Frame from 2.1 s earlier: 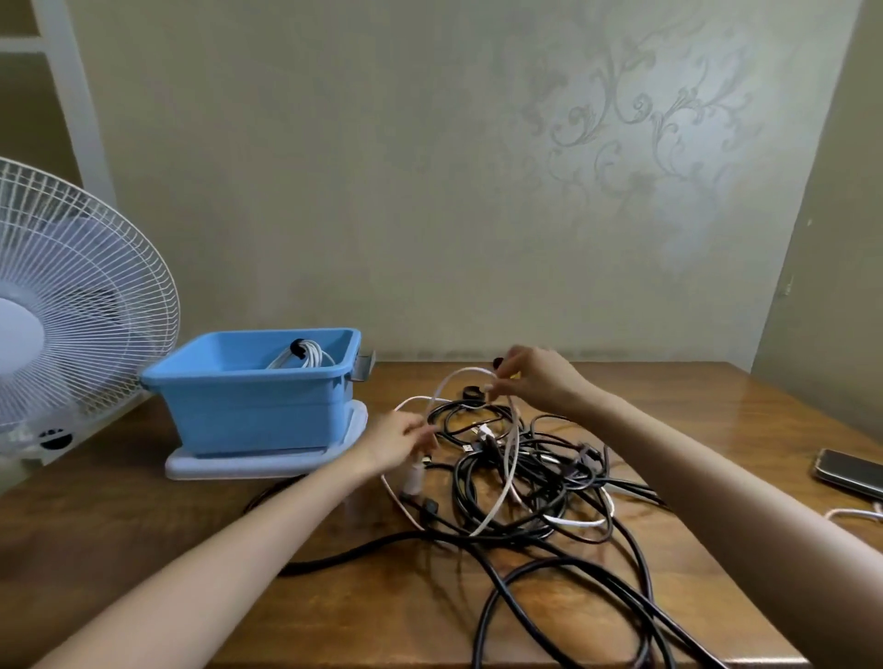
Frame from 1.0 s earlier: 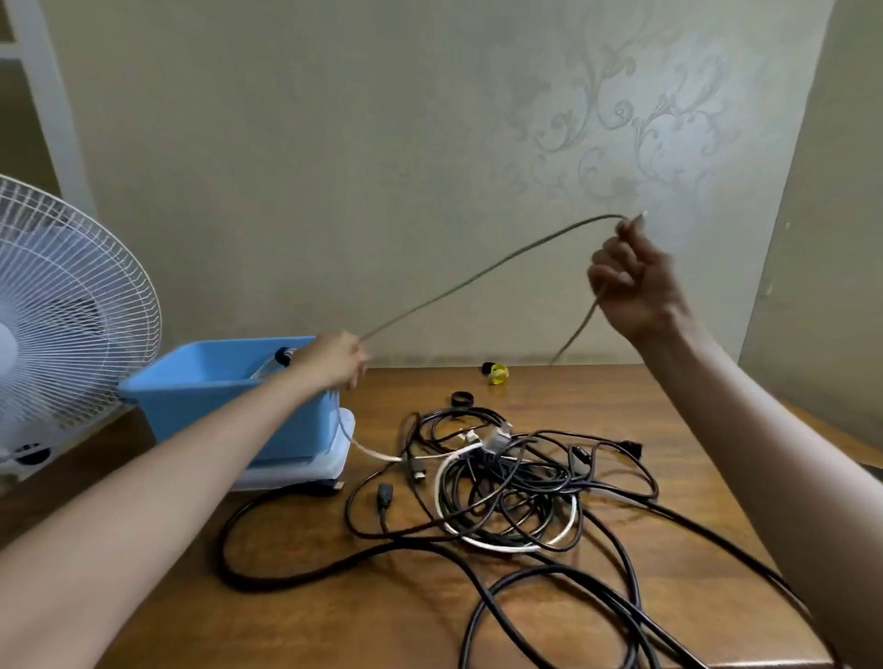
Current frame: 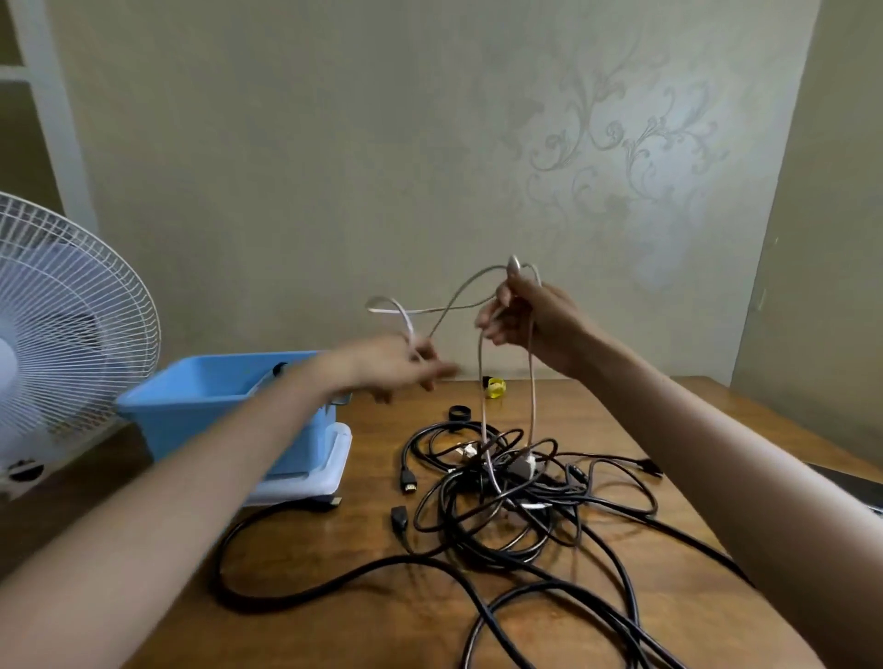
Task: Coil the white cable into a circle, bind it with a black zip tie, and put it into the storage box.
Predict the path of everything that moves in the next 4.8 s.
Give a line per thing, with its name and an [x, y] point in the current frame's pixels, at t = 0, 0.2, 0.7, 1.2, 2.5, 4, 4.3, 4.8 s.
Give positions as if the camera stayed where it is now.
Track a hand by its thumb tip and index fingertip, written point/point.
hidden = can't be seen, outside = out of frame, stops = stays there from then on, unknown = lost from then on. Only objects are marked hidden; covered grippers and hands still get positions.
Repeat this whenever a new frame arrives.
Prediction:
white power cable: [476, 310] [469, 328] [438, 251] [426, 302] [487, 426] [483, 436] [476, 436] [479, 416]
left hand: [458, 374]/[438, 382] [488, 402]/[485, 424] [411, 183]/[443, 207] [387, 282]/[409, 302] [474, 395]/[483, 432] [468, 412]/[462, 399] [454, 397]/[458, 400] [467, 414]/[463, 424]
right hand: [508, 265]/[504, 301] [519, 216]/[504, 251] [456, 364]/[448, 360] [492, 328]/[489, 353] [550, 352]/[533, 346] [511, 392]/[496, 399] [492, 417]/[487, 417] [524, 383]/[519, 392]

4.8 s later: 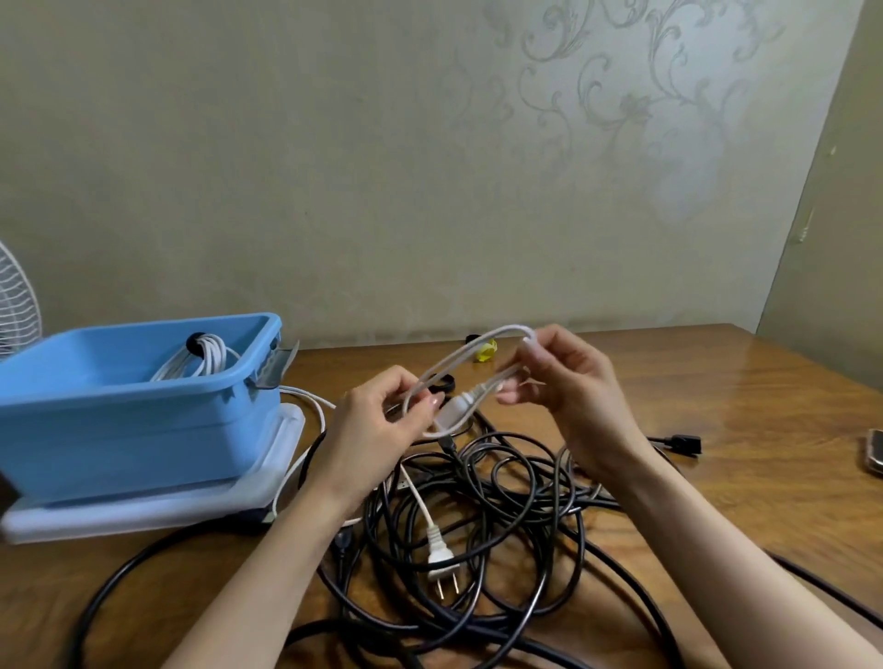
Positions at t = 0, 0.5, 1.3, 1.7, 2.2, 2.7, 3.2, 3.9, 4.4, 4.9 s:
white power cable: [455, 400] [413, 382] [433, 419] [441, 467] [469, 381] [452, 396] [484, 313] [523, 306] [525, 234] [532, 226]
left hand: [439, 396]/[434, 412] [382, 343]/[401, 327] [420, 374]/[425, 366] [479, 432]/[458, 415] [468, 404]/[465, 413] [470, 396]/[487, 366] [460, 348]/[460, 368] [517, 281]/[497, 329] [435, 339]/[478, 387] [562, 364]/[626, 372]
right hand: [520, 352]/[513, 364] [446, 410]/[443, 417] [490, 389]/[484, 382] [437, 449]/[424, 375] [544, 337]/[502, 327] [477, 366]/[451, 378] [553, 274]/[541, 292] [584, 211]/[622, 262] [657, 139]/[658, 185] [587, 203]/[552, 229]

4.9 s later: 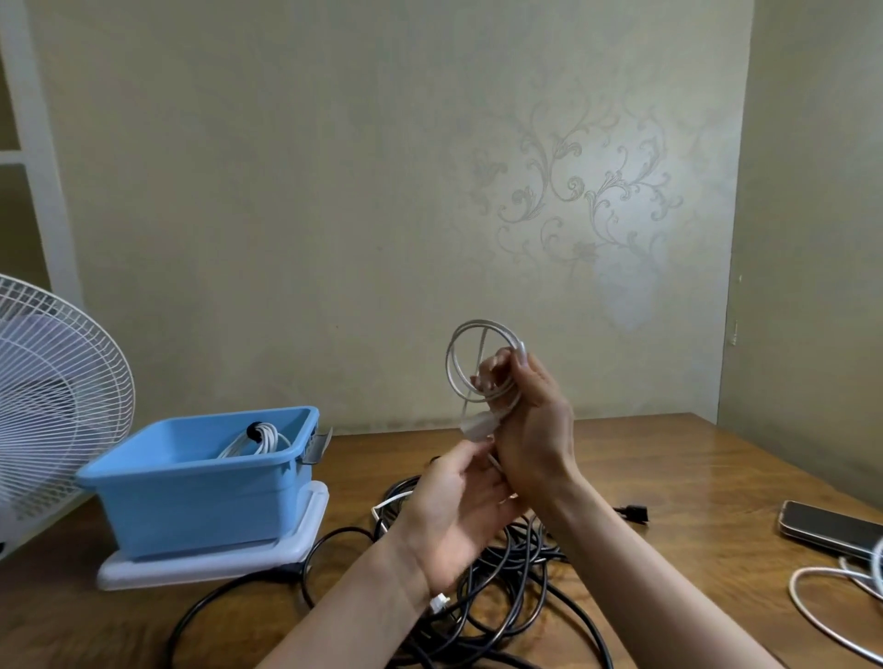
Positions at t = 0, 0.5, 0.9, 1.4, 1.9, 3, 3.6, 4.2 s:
white power cable: [483, 366] [445, 395] [411, 402] [434, 464] [435, 481] [467, 405] [434, 481] [459, 423]
left hand: [499, 439]/[538, 445] [427, 391]/[474, 399] [374, 359]/[378, 385] [429, 396]/[454, 450] [443, 417]/[432, 358] [434, 338]/[436, 373] [430, 422]/[433, 424] [442, 384]/[438, 408]
right hand: [511, 354]/[494, 366] [465, 422]/[442, 437] [432, 507]/[428, 492] [501, 401]/[478, 400] [454, 425]/[445, 391] [442, 441]/[406, 432] [445, 409]/[432, 456] [489, 383]/[481, 398]

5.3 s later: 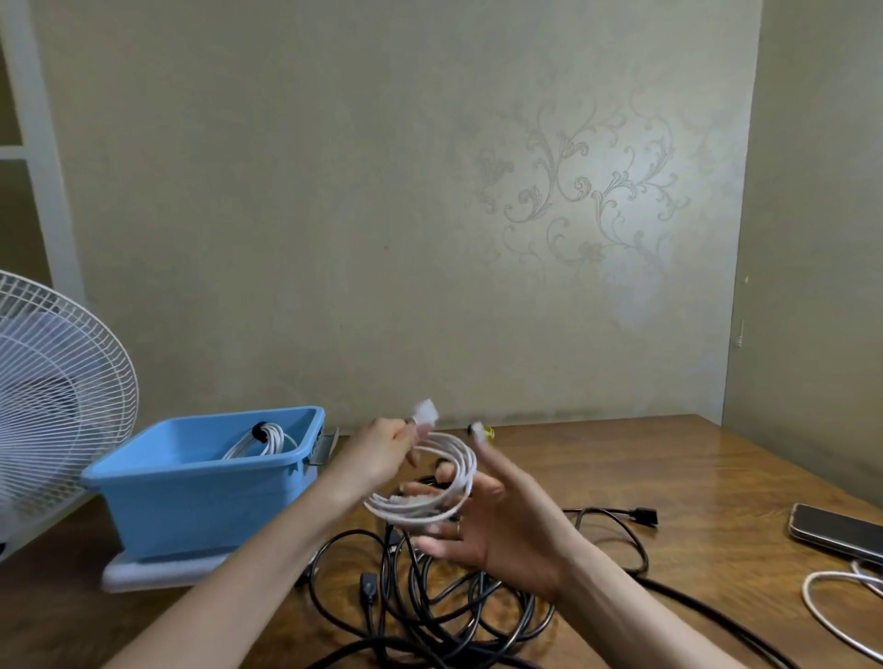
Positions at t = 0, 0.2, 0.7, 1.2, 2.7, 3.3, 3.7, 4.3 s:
white power cable: [421, 480] [430, 495] [424, 493] [437, 496] [419, 497] [416, 521] stops
black cable tie strap: [449, 466] [449, 466] [449, 466] [449, 466] [425, 472] [418, 473] [416, 480] [427, 496]
left hand: [423, 417]/[415, 456] [436, 437]/[429, 458] [406, 456]/[405, 453] [405, 457]/[447, 478] [443, 491]/[442, 472] [424, 479]/[427, 474] [430, 473]/[416, 477] [432, 476]/[432, 471]
right hand: [449, 447]/[423, 486] [456, 482]/[454, 511] [458, 463]/[467, 485] [464, 446]/[480, 466] [434, 477]/[419, 465] [411, 514]/[427, 498] [431, 496]/[435, 507] [430, 501]/[432, 516]

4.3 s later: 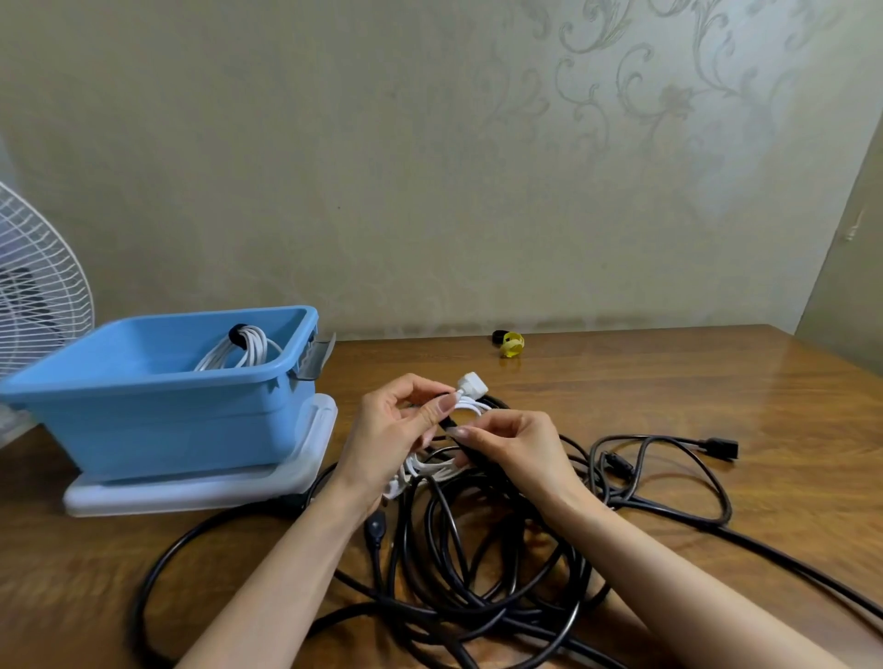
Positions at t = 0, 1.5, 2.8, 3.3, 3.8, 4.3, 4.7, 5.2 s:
white power cable: [435, 448] [480, 462] [449, 457] [465, 455] [473, 464] [466, 462] [459, 467] [459, 465]
black cable tie strap: [448, 423] [492, 396] [466, 439] [469, 411] [486, 412] [484, 414] [473, 420] [463, 409]
left hand: [456, 401]/[455, 391] [499, 456]/[490, 437] [443, 423]/[450, 416] [474, 441]/[469, 413] [487, 447]/[486, 425] [469, 425]/[458, 422] [458, 422]/[452, 422] [466, 437]/[458, 405]
right hand: [452, 428]/[455, 447] [489, 404]/[504, 382] [467, 431]/[468, 410] [491, 390]/[476, 395] [481, 407]/[481, 383] [474, 409]/[480, 363] [471, 411]/[468, 388] [470, 399]/[464, 384]

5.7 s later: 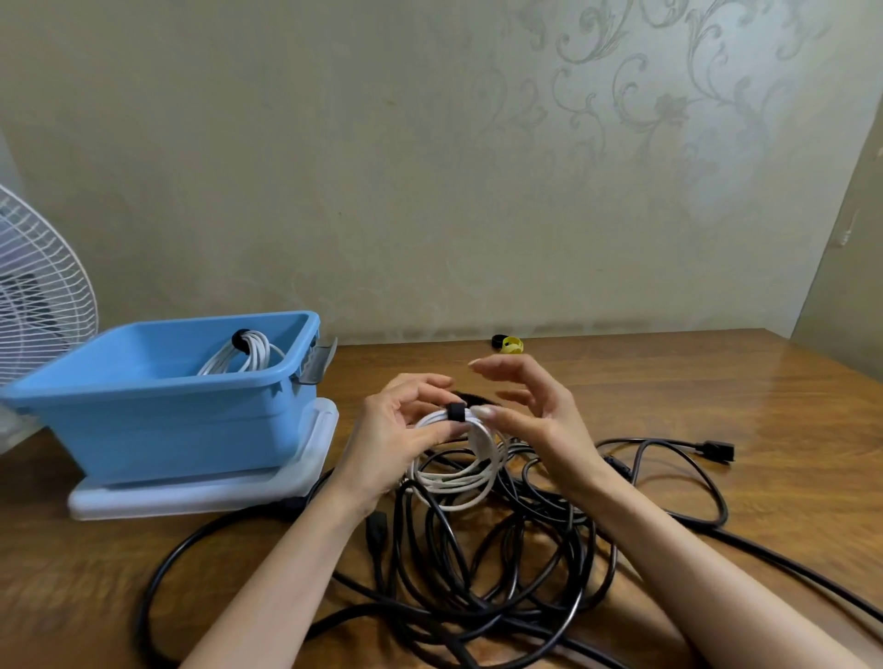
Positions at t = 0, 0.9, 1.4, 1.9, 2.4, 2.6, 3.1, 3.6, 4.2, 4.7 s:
white power cable: [458, 459] [483, 392] [315, 322] [468, 448] [467, 470] [463, 462] [463, 486] [457, 460] [447, 462] [449, 459]
black cable tie strap: [457, 411] [487, 343] [347, 296] [463, 389] [458, 394] [461, 389] [471, 423] [482, 368] [431, 400] [464, 387]
left hand: [468, 431]/[461, 405] [467, 397]/[473, 399] [280, 300]/[295, 316] [446, 403]/[445, 417] [491, 408]/[493, 404] [492, 400]/[499, 381] [492, 438]/[503, 405] [436, 380]/[449, 415] [434, 385]/[410, 360] [441, 385]/[458, 387]
right hand: [474, 412]/[474, 370] [516, 357]/[481, 353] [439, 415]/[433, 356] [476, 384]/[458, 363] [477, 398]/[461, 361] [484, 389]/[456, 385] [467, 405]/[471, 414] [473, 399]/[475, 396] [447, 446]/[450, 445] [463, 419]/[461, 410]

